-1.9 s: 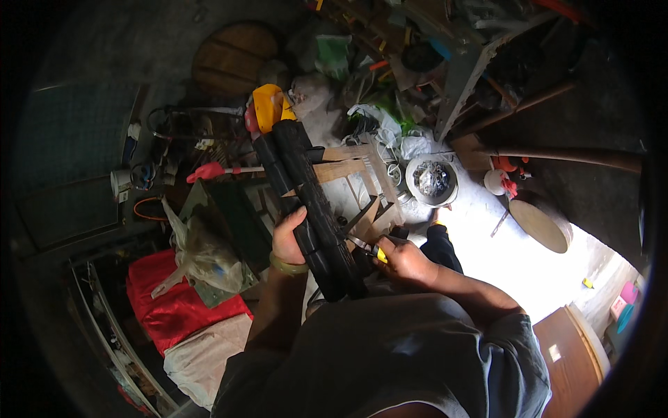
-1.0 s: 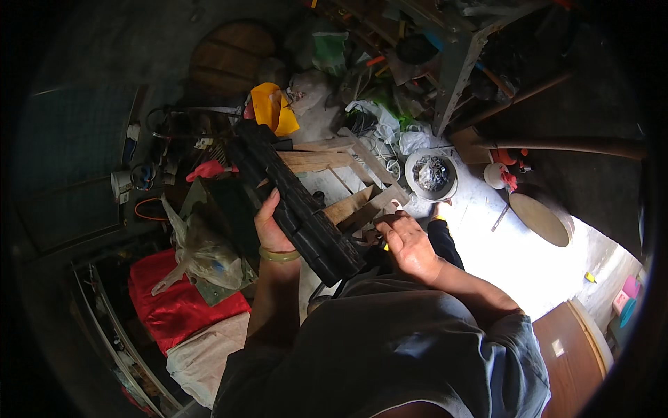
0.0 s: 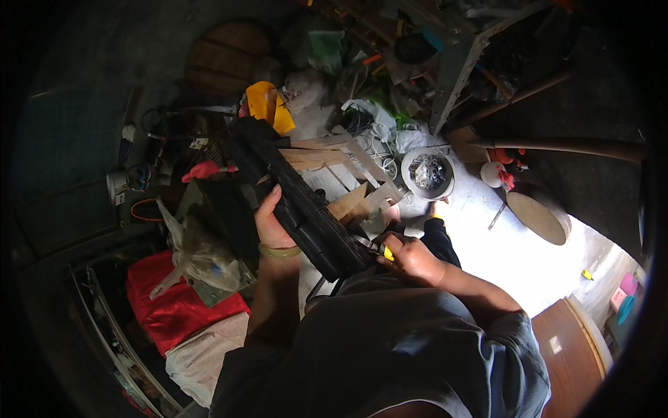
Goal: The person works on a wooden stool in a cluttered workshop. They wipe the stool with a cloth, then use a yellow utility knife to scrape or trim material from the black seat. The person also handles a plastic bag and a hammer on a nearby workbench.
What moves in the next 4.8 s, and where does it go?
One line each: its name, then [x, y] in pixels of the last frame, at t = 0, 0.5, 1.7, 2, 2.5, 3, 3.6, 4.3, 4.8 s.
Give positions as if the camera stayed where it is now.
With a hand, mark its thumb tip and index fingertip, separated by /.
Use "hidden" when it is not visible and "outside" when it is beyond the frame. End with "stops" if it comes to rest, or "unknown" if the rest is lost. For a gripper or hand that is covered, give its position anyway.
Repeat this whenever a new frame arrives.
wooden stool with black woven seat: [313, 199] [316, 196] [314, 196] [315, 195] [317, 192] [333, 202] [351, 203] [319, 197] [304, 186]
yellow-handled pliers: [383, 251] [389, 248] [377, 243] [377, 244] [385, 250] [391, 258] [447, 219] [505, 172] [410, 215]
left hand: [274, 190]/[286, 173] [280, 188]/[289, 171] [274, 183]/[283, 169] [275, 183]/[283, 169] [283, 182]/[294, 169] [316, 209]/[334, 190] [329, 214]/[353, 200] [283, 208]/[319, 201] [290, 179]/[309, 169]
right hand: [378, 260]/[381, 243] [388, 265]/[383, 246] [381, 246]/[374, 228] [380, 249]/[379, 233] [380, 263]/[381, 248] [405, 267]/[397, 257] [403, 268]/[396, 258] [436, 238]/[428, 230] [417, 233]/[403, 211]

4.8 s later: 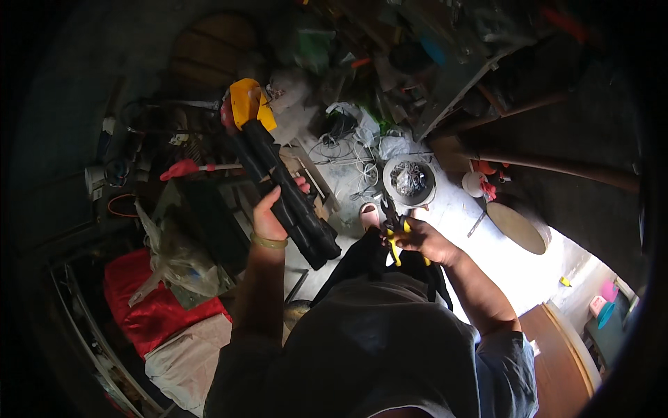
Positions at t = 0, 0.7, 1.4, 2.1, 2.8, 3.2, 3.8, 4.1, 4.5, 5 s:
wooden stool with black woven seat: [288, 194] [320, 207] [354, 215] [359, 204] [368, 212] [371, 213] [370, 211] [364, 213] [349, 217] [327, 222]
yellow-handled pliers: [396, 228] [376, 203] [421, 202] [418, 221] hidden hidden hidden hidden hidden [390, 236]
left hand: [274, 187]/[294, 176] [322, 221]/[334, 203] [308, 217]/[319, 206] [332, 199]/[334, 189] [372, 264]/[379, 247] [384, 263]/[386, 253] [388, 266]/[389, 252] [385, 266]/[386, 251] [370, 258]/[369, 245] [306, 219]/[303, 218]
right hand: [401, 246]/[388, 224] [361, 215]/[369, 206] [404, 209]/[405, 193] [410, 215]/[411, 200] [389, 240]/[390, 240] [388, 244]/[389, 243] [386, 255]/[387, 255] [384, 260]/[386, 260] [383, 261]/[384, 261] [383, 221]/[384, 223]

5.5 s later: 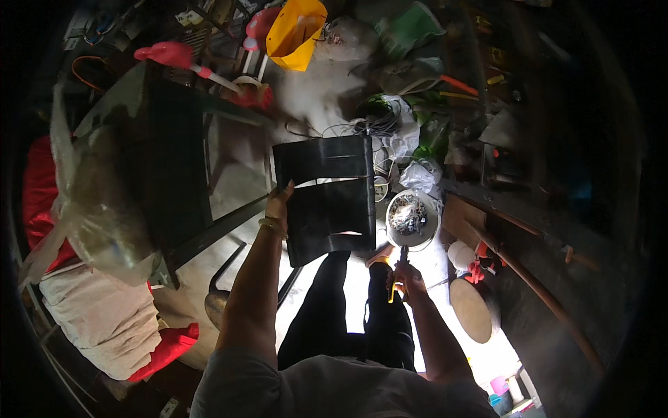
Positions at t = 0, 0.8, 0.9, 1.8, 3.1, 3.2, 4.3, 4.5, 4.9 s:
wooden stool with black woven seat: [326, 196] [315, 171] [309, 173] [295, 165] stops
yellow-handled pliers: [400, 277] [384, 252] [383, 251] [377, 251] [445, 260] [456, 271] [579, 331] [590, 286] [566, 149]
left hand: [290, 182]/[290, 184] [279, 159]/[287, 162] [272, 163]/[279, 166] [350, 181]/[350, 163] [409, 277]/[407, 277] [417, 289]/[413, 290] [548, 342]/[543, 337] [557, 275]/[550, 275] [534, 128]/[533, 141]
right hand: [400, 263]/[395, 266] [384, 246]/[380, 250] [383, 246]/[379, 250] [377, 249]/[374, 251] [439, 266]/[429, 254] [443, 281]/[440, 268] [536, 346]/[536, 320] [523, 330]/[523, 303] [495, 299]/[496, 279]

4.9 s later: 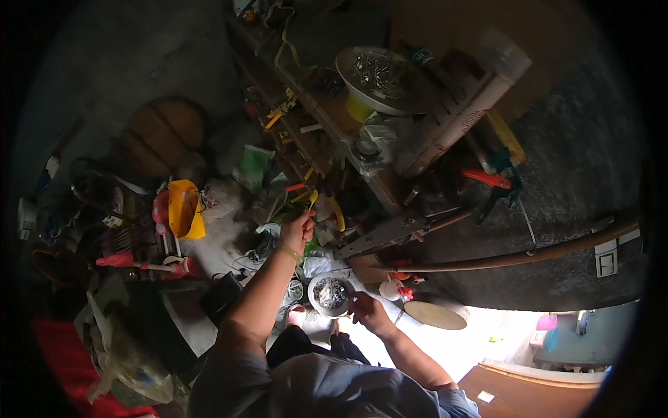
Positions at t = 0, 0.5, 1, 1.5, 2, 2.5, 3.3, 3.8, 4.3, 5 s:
yellow-handled pliers: [325, 206] [324, 179] [329, 176] [336, 169] [327, 171] [327, 171] hidden hidden hidden hidden
left hand: [306, 210]/[313, 215] [314, 182]/[319, 185] [321, 170]/[329, 173] [338, 176]/[328, 159] [316, 215]/[313, 211] [343, 343]/[314, 302] outside/[272, 411] outside outside outside/[176, 415]
right hand: [350, 307]/[346, 297] [325, 257]/[327, 249] [333, 265]/[334, 259] [332, 277]/[334, 270] [328, 274]/[330, 265] [321, 319]/[306, 294] outside [247, 397]/[239, 383] [230, 411]/[219, 399] [193, 392]/[183, 380]

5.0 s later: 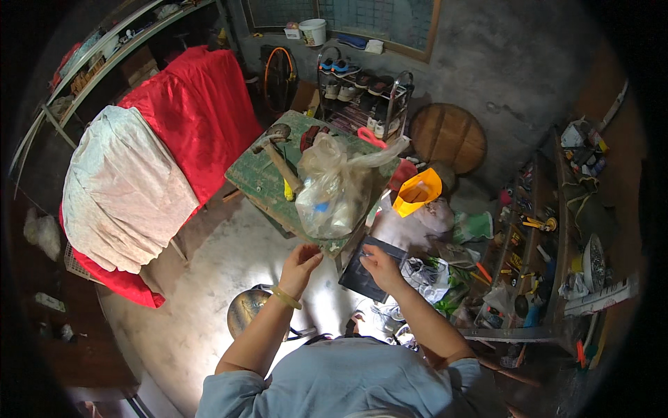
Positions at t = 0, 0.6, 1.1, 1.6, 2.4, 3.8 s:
filled translucent plastic bag: [334, 191] [334, 191] [331, 186] [336, 190] [333, 183] [354, 174]
yellow utility knife: [288, 189] [288, 189] [288, 189] [284, 190] [277, 179] hidden
left hand: [320, 254]/[317, 246] [327, 201]/[307, 183] [323, 188]/[313, 163] [290, 175]/[274, 163] [287, 178]/[273, 165] [317, 189]/[338, 179]
right hand: [360, 261]/[364, 248] [369, 240]/[371, 228] [346, 202]/[365, 186] [331, 191]/[345, 180] [342, 171]/[344, 165] [369, 181]/[372, 174]

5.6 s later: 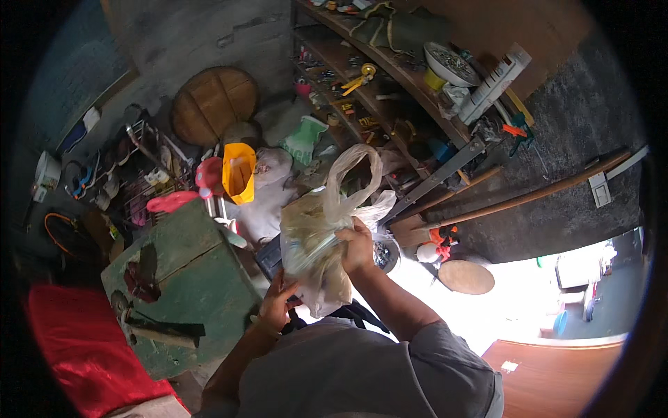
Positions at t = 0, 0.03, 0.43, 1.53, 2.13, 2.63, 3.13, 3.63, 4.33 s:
filled translucent plastic bag: [318, 249] [322, 244] [367, 200] [393, 166] [406, 141] [407, 138] [412, 129] [419, 129] [414, 121]
left hand: [293, 284]/[286, 267] [297, 280]/[290, 264] [341, 251]/[344, 242] [370, 195]/[365, 191] [385, 156]/[382, 157] [387, 153]/[383, 154] [397, 137]/[396, 138] [414, 128]/[415, 126] [394, 169]/[387, 169]
right hand: [338, 232]/[336, 213] [342, 229]/[340, 210] [380, 199]/[380, 184] [400, 185]/[402, 174] [412, 153]/[415, 143] [413, 149]/[416, 140] [416, 136]/[428, 130] [424, 142]/[433, 133] [420, 136]/[430, 124]

